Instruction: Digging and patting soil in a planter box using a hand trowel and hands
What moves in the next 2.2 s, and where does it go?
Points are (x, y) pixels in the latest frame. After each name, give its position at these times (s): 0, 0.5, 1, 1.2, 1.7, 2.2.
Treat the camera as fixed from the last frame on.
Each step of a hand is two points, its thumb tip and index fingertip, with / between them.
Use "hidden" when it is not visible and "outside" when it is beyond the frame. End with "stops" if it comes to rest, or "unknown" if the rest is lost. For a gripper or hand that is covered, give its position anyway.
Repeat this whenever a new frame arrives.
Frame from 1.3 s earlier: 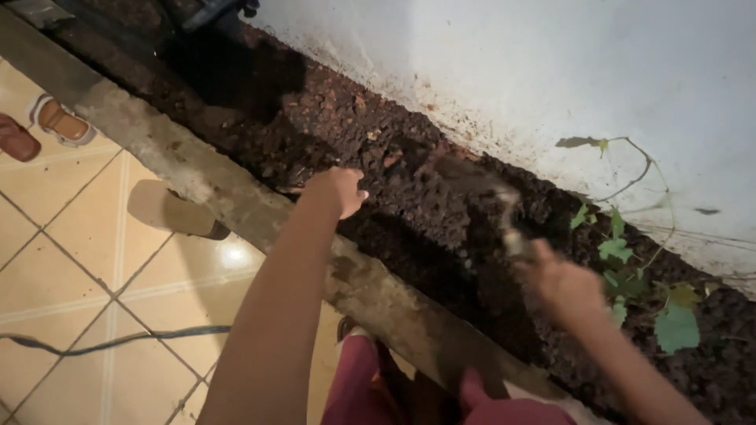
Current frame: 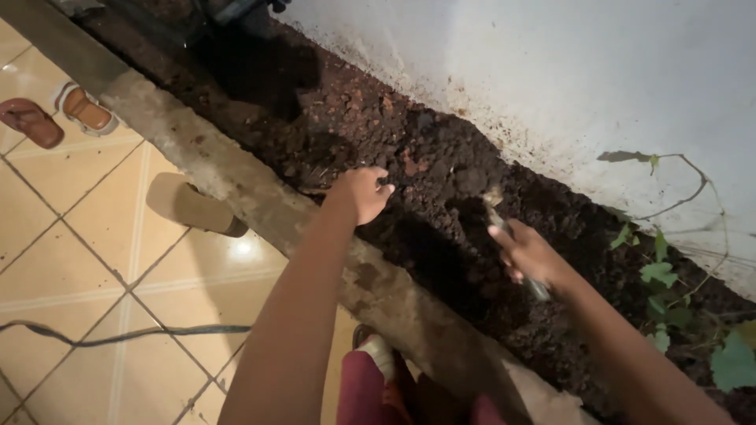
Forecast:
metal hand trowel: (491, 213) (515, 197) (463, 251) (522, 242) (409, 212) (519, 252)
thin dark plant stem with roots: (357, 189) (344, 176) (357, 168) (350, 169) (358, 168) (363, 174)
left hand: (389, 188)/(385, 178) (371, 152)/(372, 159) (411, 142)/(405, 138) (407, 148)/(398, 140) (413, 141)/(413, 138) (423, 148)/(427, 149)
right hand: (492, 228)/(496, 241) (537, 255)/(555, 241) (516, 277)/(514, 240) (560, 289)/(570, 259) (461, 237)/(462, 218) (567, 292)/(572, 264)

